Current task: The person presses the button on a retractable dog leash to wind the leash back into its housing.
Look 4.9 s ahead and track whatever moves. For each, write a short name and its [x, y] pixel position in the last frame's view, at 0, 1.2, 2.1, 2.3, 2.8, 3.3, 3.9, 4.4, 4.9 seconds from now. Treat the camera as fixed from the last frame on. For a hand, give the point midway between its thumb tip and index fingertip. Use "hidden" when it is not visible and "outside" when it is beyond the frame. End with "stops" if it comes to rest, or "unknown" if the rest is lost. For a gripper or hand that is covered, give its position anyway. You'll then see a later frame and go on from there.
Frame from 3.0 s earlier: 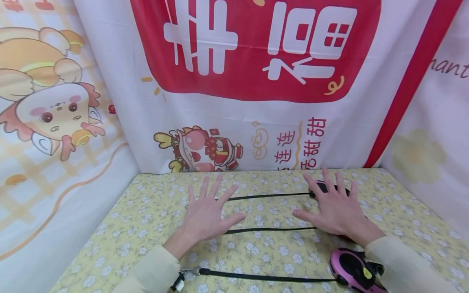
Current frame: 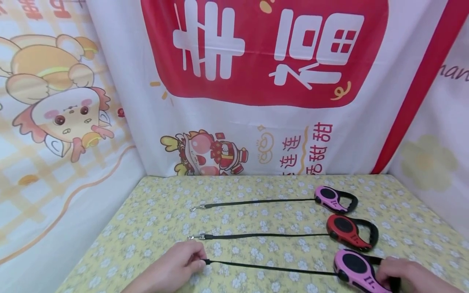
pink retractable dog leash: [361, 271] [337, 199] [336, 190] [334, 185] [332, 184] [333, 182] [329, 183] stops
left hand: [203, 262] [200, 190] [200, 185] [197, 183] [201, 186] [203, 185] [205, 186] stops

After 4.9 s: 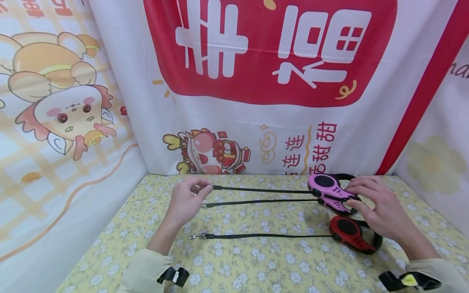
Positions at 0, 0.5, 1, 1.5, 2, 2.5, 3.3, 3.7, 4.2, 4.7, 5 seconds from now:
pink retractable dog leash: [331, 185] [329, 186] [327, 188] [326, 188] [325, 189] [324, 190] [323, 190] stops
left hand: [209, 186] [211, 188] [213, 189] [215, 190] [217, 192] [220, 194] [223, 196] stops
right hand: [341, 200] [340, 200] [337, 201] [336, 202] [335, 202] [335, 202] stops

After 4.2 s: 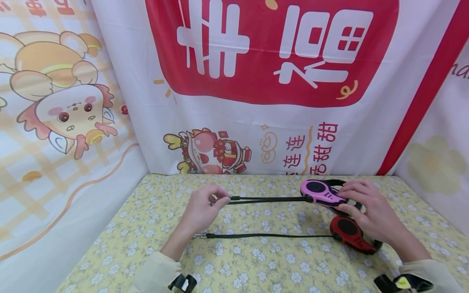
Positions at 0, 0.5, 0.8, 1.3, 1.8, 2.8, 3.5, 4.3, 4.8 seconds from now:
pink retractable dog leash: [322, 191] [322, 192] [322, 192] [321, 193] [320, 193] [319, 194] [315, 195] stops
left hand: [226, 197] [226, 198] [226, 198] [227, 199] [229, 200] [230, 202] [233, 203] stops
right hand: [333, 203] [332, 204] [333, 204] [331, 203] [330, 203] [328, 205] [325, 206] stops

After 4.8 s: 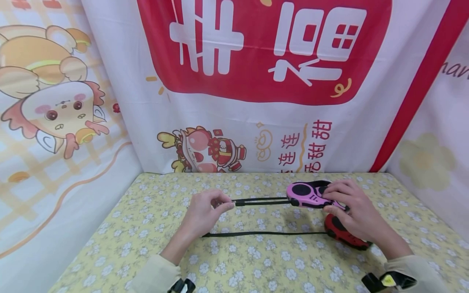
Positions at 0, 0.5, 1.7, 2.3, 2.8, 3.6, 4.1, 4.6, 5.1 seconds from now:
right hand: [318, 204] [318, 204] [317, 204] [317, 205] [316, 205] [315, 205] [314, 206] [312, 206] [309, 207]

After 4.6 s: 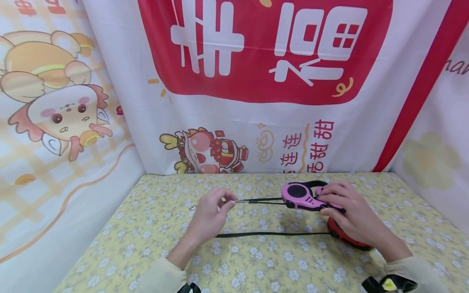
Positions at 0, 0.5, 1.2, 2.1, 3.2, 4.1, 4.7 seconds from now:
pink retractable dog leash: [303, 195] [302, 196] [299, 198] [297, 199] [294, 199] [294, 200] [310, 215]
left hand: [232, 201] [234, 203] [238, 207] [243, 211] [247, 215] [249, 209] [258, 223]
right hand: [314, 207] [311, 208] [309, 208] [308, 210] [305, 211] [306, 211] [322, 226]

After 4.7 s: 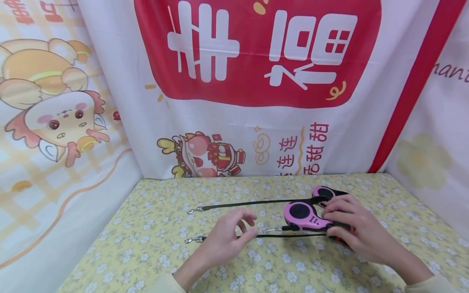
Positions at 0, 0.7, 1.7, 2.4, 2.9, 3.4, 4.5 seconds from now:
pink retractable dog leash: [306, 216] [332, 259] [344, 274] stops
red retractable dog leash: [342, 233] [342, 233] [342, 233] [344, 230] [345, 229] [345, 229] [351, 211]
left hand: [256, 225] [280, 256] [267, 249] [221, 236] [213, 242] [209, 240] [208, 208]
right hand: [318, 226] [347, 269] [355, 244] [352, 237] [353, 242] [354, 243] [355, 221]

